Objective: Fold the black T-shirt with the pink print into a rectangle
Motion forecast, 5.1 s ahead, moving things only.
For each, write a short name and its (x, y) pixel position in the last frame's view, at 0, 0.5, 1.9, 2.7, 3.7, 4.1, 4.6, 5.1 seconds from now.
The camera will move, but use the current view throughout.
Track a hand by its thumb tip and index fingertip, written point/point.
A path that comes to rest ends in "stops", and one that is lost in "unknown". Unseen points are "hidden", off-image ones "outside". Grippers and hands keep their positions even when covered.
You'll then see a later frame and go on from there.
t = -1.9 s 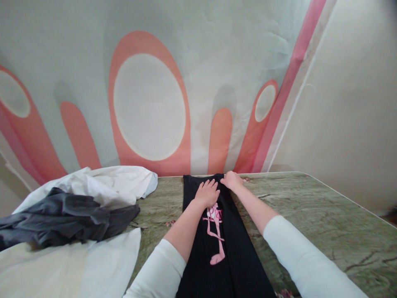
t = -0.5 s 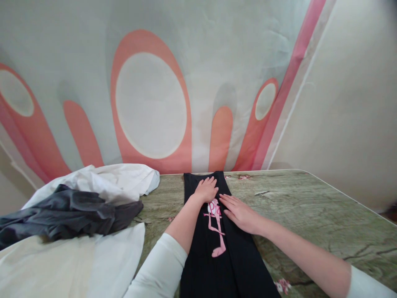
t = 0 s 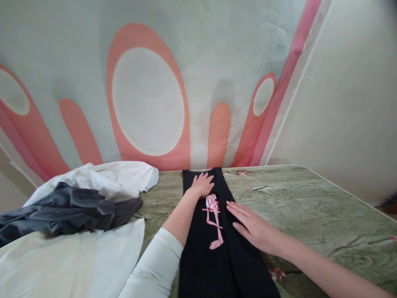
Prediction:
black T-shirt with pink print: (215, 222) (214, 222) (216, 227) (220, 231) (219, 230) (221, 232) (223, 235) (222, 236)
left hand: (215, 184)/(214, 176) (215, 183)/(213, 176) (209, 206)/(208, 192) outside (240, 272)/(242, 247) (241, 273)/(241, 247) (225, 272)/(236, 247) outside
right hand: (235, 227)/(226, 208) (237, 266)/(219, 233) (242, 270)/(224, 246) outside/(277, 294) outside outside outside outside

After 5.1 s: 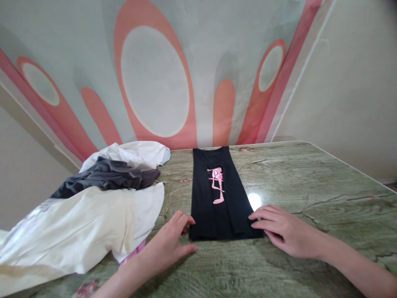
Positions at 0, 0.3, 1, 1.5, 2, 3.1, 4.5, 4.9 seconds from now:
left hand: (194, 245)/(196, 228) (192, 238)/(199, 233) (189, 240)/(192, 234) (186, 242)/(189, 241) (193, 245)/(194, 237) (202, 210)/(208, 196) (225, 173)/(221, 162) (225, 174)/(221, 163)
right hand: (270, 230)/(252, 230) (270, 235)/(251, 233) (211, 171)/(208, 172) (208, 165)/(207, 168) (214, 168)/(210, 165) (198, 156)/(194, 152) (219, 156)/(219, 151) (224, 150)/(227, 144)

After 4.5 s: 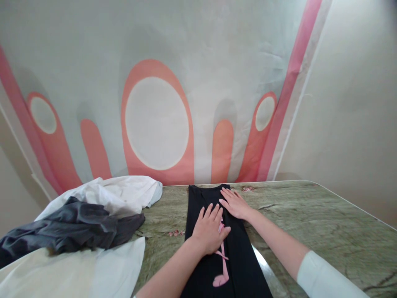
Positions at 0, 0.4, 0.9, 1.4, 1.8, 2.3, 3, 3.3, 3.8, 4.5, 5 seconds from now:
black T-shirt with pink print: (221, 245) (222, 245) (223, 246) (222, 247) (222, 247) (222, 248) (221, 250) (225, 257) (228, 270) (226, 271) (224, 243)
left hand: (230, 227)/(224, 209) (231, 229)/(224, 210) (230, 229)/(224, 211) (225, 224)/(220, 207) (207, 211)/(212, 206) (207, 216)/(209, 210) (210, 232)/(205, 213) (211, 262)/(212, 237) outside outside (202, 248)/(209, 259)
right hand: (221, 199)/(220, 190) (227, 190)/(230, 182) (226, 195)/(229, 187) (240, 239)/(233, 219) (229, 238)/(225, 216) (230, 238)/(226, 220) (252, 285)/(237, 246) unknown

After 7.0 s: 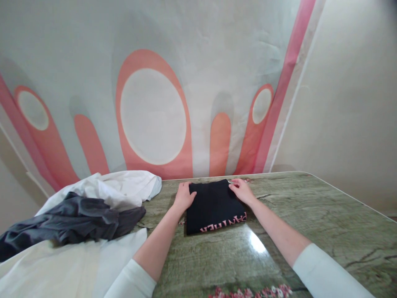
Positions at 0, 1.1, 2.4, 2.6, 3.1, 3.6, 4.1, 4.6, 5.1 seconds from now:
left hand: (195, 193)/(193, 184) (189, 189)/(189, 182) (224, 204)/(226, 196) (229, 211)/(233, 202) (232, 216)/(234, 205) (233, 221)/(234, 205) (242, 237)/(240, 212) (227, 218)/(230, 205) (199, 197)/(198, 188)
right hand: (230, 186)/(231, 182) (230, 187)/(230, 182) (233, 191)/(234, 185) (241, 202)/(240, 197) (248, 217)/(246, 207) (248, 224)/(247, 215) (244, 235)/(236, 217) (242, 266)/(235, 226) (243, 256)/(235, 224)

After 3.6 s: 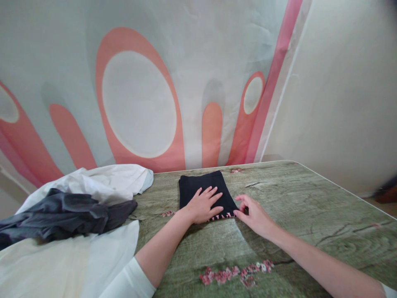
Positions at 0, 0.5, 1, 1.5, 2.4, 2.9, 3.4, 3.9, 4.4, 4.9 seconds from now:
left hand: (222, 209)/(224, 194) (231, 222)/(230, 200) (217, 206)/(220, 194) (190, 188)/(190, 180) (179, 184)/(178, 179) (186, 188)/(187, 181) (203, 208)/(211, 199) (213, 220)/(224, 202) (215, 217)/(219, 213) (215, 221)/(214, 218)
right hand: (236, 211)/(236, 202) (232, 221)/(225, 205) (230, 248)/(224, 213) (231, 240)/(224, 211) (224, 211)/(212, 204) (237, 197)/(222, 189) (228, 209)/(211, 199) stops

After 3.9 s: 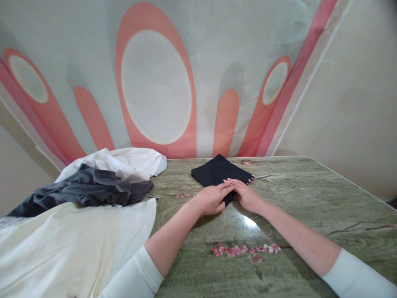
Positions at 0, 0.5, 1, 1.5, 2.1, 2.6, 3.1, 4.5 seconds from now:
black T-shirt with pink print: (221, 177) (221, 177) (221, 177) (221, 176) (222, 176) (216, 184) (207, 193) (208, 193)
left hand: (224, 203)/(236, 188) (226, 201)/(229, 199) (226, 204)/(225, 202) (233, 212)/(228, 205) (228, 208)/(228, 208) unknown
right hand: (238, 195)/(223, 184) (238, 195)/(223, 185) (239, 195)/(223, 185) (239, 194)/(223, 185) (240, 185)/(241, 173) (239, 188)/(238, 185) (240, 178)/(239, 180) (233, 188)/(230, 176)

